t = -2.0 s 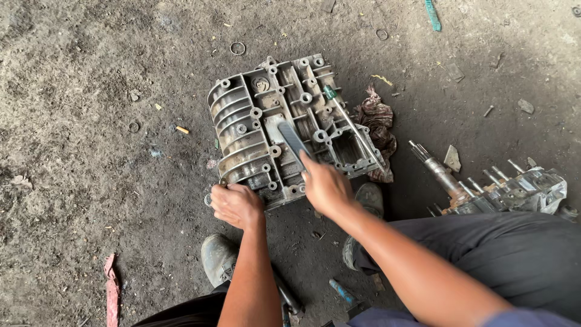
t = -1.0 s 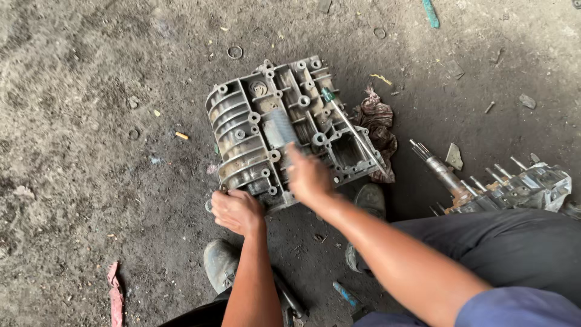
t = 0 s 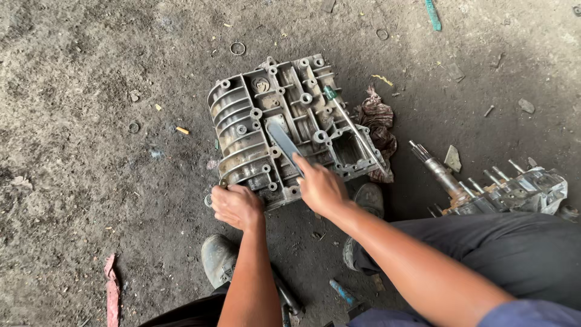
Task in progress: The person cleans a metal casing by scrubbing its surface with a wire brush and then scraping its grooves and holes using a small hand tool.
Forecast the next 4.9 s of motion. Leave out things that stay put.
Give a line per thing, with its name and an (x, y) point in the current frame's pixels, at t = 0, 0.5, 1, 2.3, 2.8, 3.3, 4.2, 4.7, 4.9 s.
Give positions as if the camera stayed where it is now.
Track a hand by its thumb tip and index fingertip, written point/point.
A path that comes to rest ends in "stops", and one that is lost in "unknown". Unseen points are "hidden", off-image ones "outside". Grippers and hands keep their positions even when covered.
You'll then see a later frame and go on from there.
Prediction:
wire brush with dark handle: (286, 148) (302, 106) (300, 104) (316, 155) (325, 151) (318, 144) (321, 156) (308, 161) (288, 157)
right hand: (300, 177)/(297, 149) (312, 130)/(314, 110) (311, 129)/(312, 110) (331, 185)/(330, 163) (333, 172)/(333, 155) (327, 163)/(328, 148) (327, 183)/(333, 157) (321, 194)/(324, 163) (302, 190)/(305, 159)

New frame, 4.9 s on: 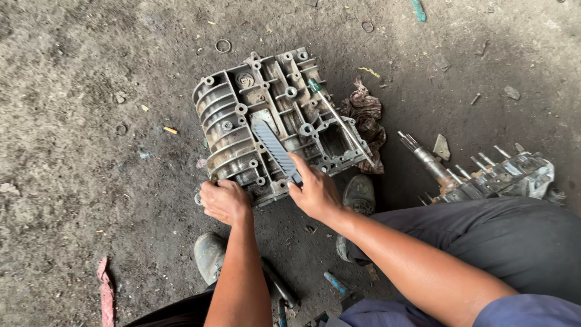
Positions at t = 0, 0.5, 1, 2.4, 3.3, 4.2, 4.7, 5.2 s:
wire brush with dark handle: (277, 152) (264, 135) (260, 132) (191, 174) (190, 176) (205, 160) stops
small flat metal scraper: hidden hidden (302, 146) (295, 108) (279, 114) (273, 119) (272, 114) (272, 112)
left hand: (220, 183)/(218, 187) (227, 166)/(225, 164) (289, 151)/(273, 152) (212, 196)/(211, 200) (209, 199)/(206, 205) (221, 187)/(212, 186) (220, 189)/(210, 188) (219, 190)/(210, 190)
right hand: (293, 183)/(295, 153) (287, 156)/(290, 136) (301, 139)/(302, 143) (299, 108)/(297, 106) (278, 110)/(285, 110) (283, 107)/(279, 110) (287, 104)/(287, 110) (278, 109)/(283, 112)

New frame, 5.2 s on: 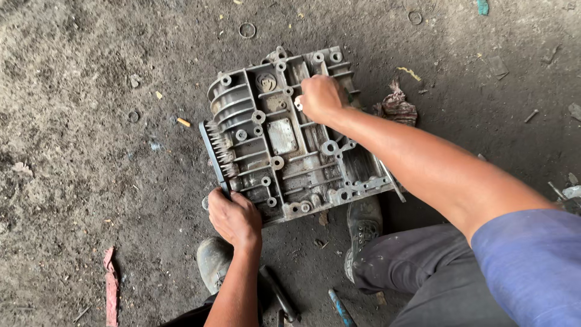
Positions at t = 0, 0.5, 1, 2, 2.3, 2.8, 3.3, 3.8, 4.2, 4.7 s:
small flat metal scraper: (300, 103) (307, 119) (308, 122) (303, 108) (300, 107) (304, 116) (303, 114) (302, 107) (304, 108) (307, 119)
right hand: (306, 100)/(312, 104) (318, 118)/(320, 120) (322, 124)/(319, 130) (319, 112)/(316, 116) (325, 112)/(318, 117) (324, 114)/(320, 120) (320, 112)/(319, 119) (321, 108)/(318, 110) (314, 109)/(318, 110) (323, 116)/(321, 118)

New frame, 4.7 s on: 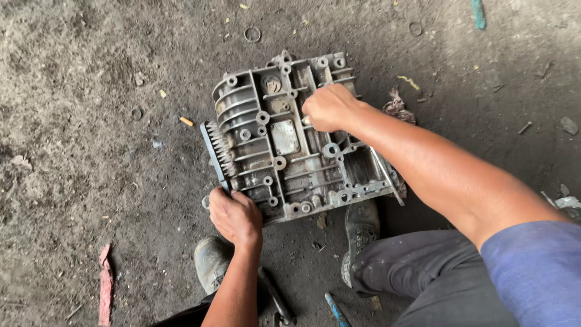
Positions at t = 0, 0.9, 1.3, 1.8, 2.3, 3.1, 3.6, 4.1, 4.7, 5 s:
small flat metal scraper: (307, 120) (297, 113) (317, 111) (313, 112) (313, 112) (312, 114) (312, 110) (311, 113) stops
right hand: (322, 117)/(320, 119) (302, 114)/(307, 110) (329, 111)/(322, 112) (324, 108)/(325, 111) (325, 104)/(323, 110) (328, 109)/(327, 112) (325, 110)/(323, 112) (324, 111)/(323, 112) (323, 110)/(324, 111) (325, 114)/(327, 114)

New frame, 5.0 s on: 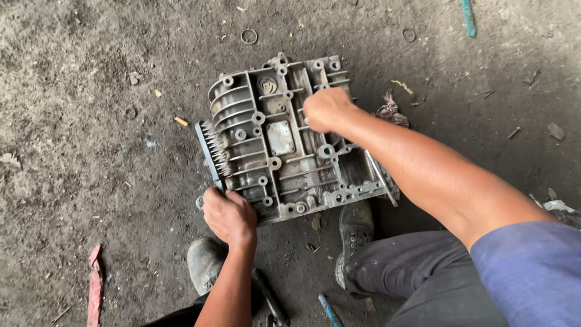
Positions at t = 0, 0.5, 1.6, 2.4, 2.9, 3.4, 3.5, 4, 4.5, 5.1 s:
small flat metal scraper: (307, 120) (305, 113) (308, 121) (307, 120) (300, 112) (303, 121) (300, 111) (304, 118) (305, 116) (306, 102)
right hand: (321, 119)/(323, 119) (321, 113)/(319, 115) (323, 120)/(325, 121) (321, 115)/(318, 118) (314, 108)/(312, 109) (309, 117)/(309, 118) (314, 111)/(313, 114) (309, 114)/(310, 114) (318, 106)/(311, 105) (304, 97)/(303, 90)

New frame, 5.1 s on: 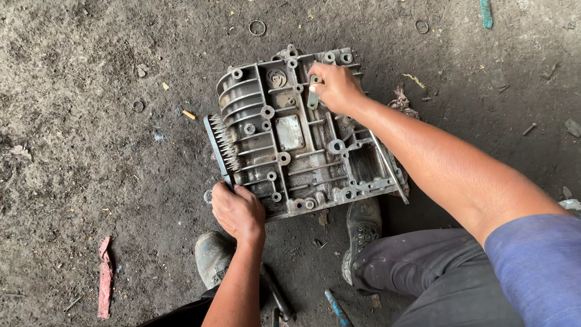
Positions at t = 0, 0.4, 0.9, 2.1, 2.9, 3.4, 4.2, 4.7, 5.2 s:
small flat metal scraper: (314, 94) (312, 95) (312, 104) (315, 94) (312, 101) (311, 106) (308, 104) (310, 104) (316, 104)
right hand: (313, 88)/(311, 81) (310, 89)/(310, 82) (313, 90)/(312, 84) (312, 91)/(322, 91) (311, 96)/(319, 94) (311, 96)/(313, 86) (309, 92)/(305, 83) (312, 94)/(310, 88) (313, 96)/(314, 93)

